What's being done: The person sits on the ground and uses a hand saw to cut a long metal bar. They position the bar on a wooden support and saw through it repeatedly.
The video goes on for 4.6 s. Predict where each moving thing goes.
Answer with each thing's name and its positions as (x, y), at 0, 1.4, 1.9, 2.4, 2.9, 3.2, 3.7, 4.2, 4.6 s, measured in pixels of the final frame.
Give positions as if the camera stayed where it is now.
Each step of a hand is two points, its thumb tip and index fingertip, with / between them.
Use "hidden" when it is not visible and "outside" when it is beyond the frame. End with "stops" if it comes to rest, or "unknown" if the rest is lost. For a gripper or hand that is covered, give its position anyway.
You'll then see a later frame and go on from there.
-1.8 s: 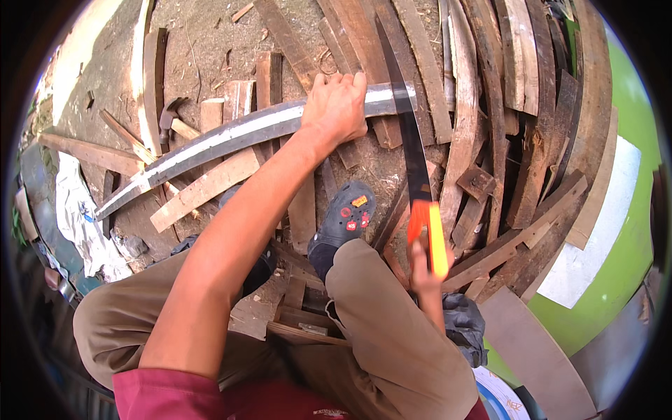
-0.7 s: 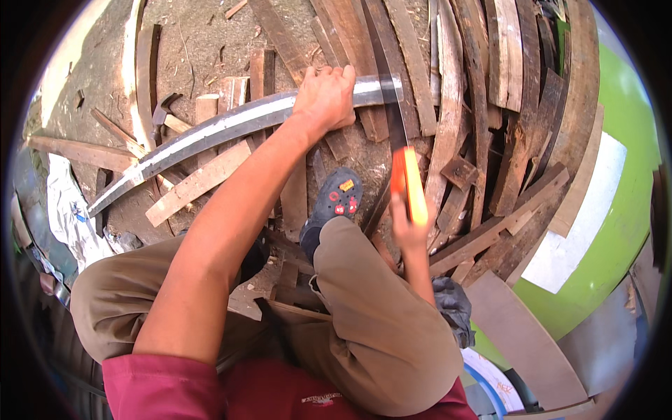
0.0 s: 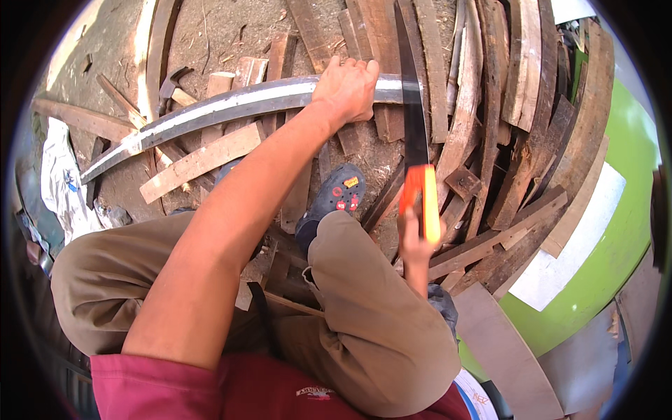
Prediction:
hand saw with orange and yellow handle: (416, 134) (405, 94) (405, 106) (406, 110) (332, 84) (327, 85) (334, 72) (348, 161) (346, 152)
long gray bar with white stripe: (236, 103) (240, 107) (238, 106) (229, 108) (190, 103) (185, 106) stops
left hand: (353, 98)/(356, 78) (350, 97)/(353, 77) (352, 97)/(356, 77) (354, 104)/(359, 77) (289, 47)/(270, 52) (289, 52)/(277, 54) (293, 47)/(282, 48) (291, 51)/(283, 56) (290, 51)/(281, 61)
right hand: (405, 210)/(404, 217) (398, 179)/(397, 190) (395, 170)/(394, 179) (391, 179)/(389, 184) (327, 156)/(331, 161) (311, 149)/(319, 157) (337, 134)/(338, 147) (343, 227)/(344, 238) (337, 229)/(338, 233)

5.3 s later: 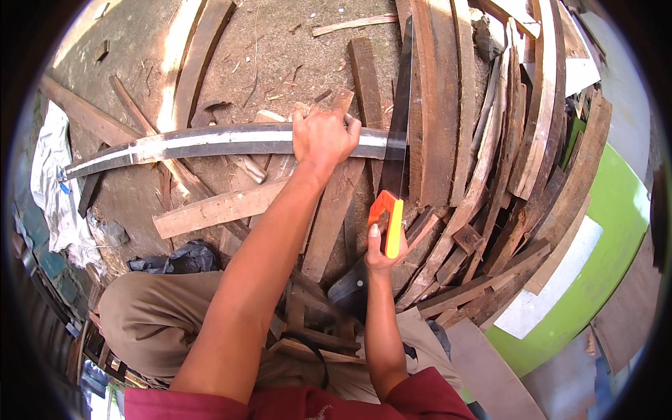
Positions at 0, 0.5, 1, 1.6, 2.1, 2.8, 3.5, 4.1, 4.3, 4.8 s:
hand saw with orange and yellow handle: (394, 163) (384, 194) (380, 193) (377, 192) (383, 195) (386, 205) (398, 132) (387, 219) (401, 139) (399, 144)
long gray bar with white stripe: (224, 140) (226, 133) (234, 129) (230, 128) (227, 122) (237, 125) stops
left hand: (351, 119)/(337, 121) (351, 109)/(337, 111) (352, 102)/(336, 105) (367, 90)/(356, 96) (372, 94)/(358, 99) (366, 93)/(355, 101) (373, 99)/(361, 103) (368, 101)/(357, 106) (375, 102)/(363, 103) (372, 96)/(360, 98)
right hand: (372, 226)/(373, 229) (364, 261)/(362, 260) (365, 253)/(363, 255) (360, 254)/(361, 261) (360, 253)/(363, 263) (367, 275)/(368, 279) (380, 186)/(379, 202) (373, 256)/(375, 266) (378, 192)/(380, 211) (379, 203)/(381, 216)

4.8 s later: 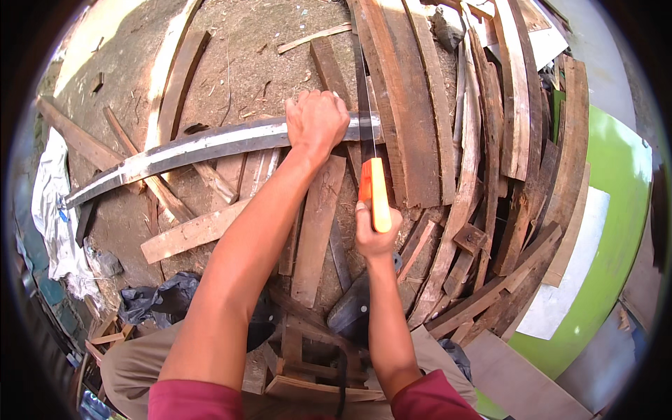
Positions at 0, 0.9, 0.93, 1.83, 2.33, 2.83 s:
hand saw with orange and yellow handle: (369, 136) (366, 179) (369, 178) (367, 116) (368, 168) (368, 207)
long gray bar with white stripe: (212, 144) (221, 138) (222, 137) (220, 134) (224, 133) (220, 136)
right hand: (358, 202)/(363, 217) (356, 256)/(356, 256) (356, 260)/(357, 260) (358, 215)/(359, 222) (360, 240)/(361, 249) (362, 270)/(363, 274)

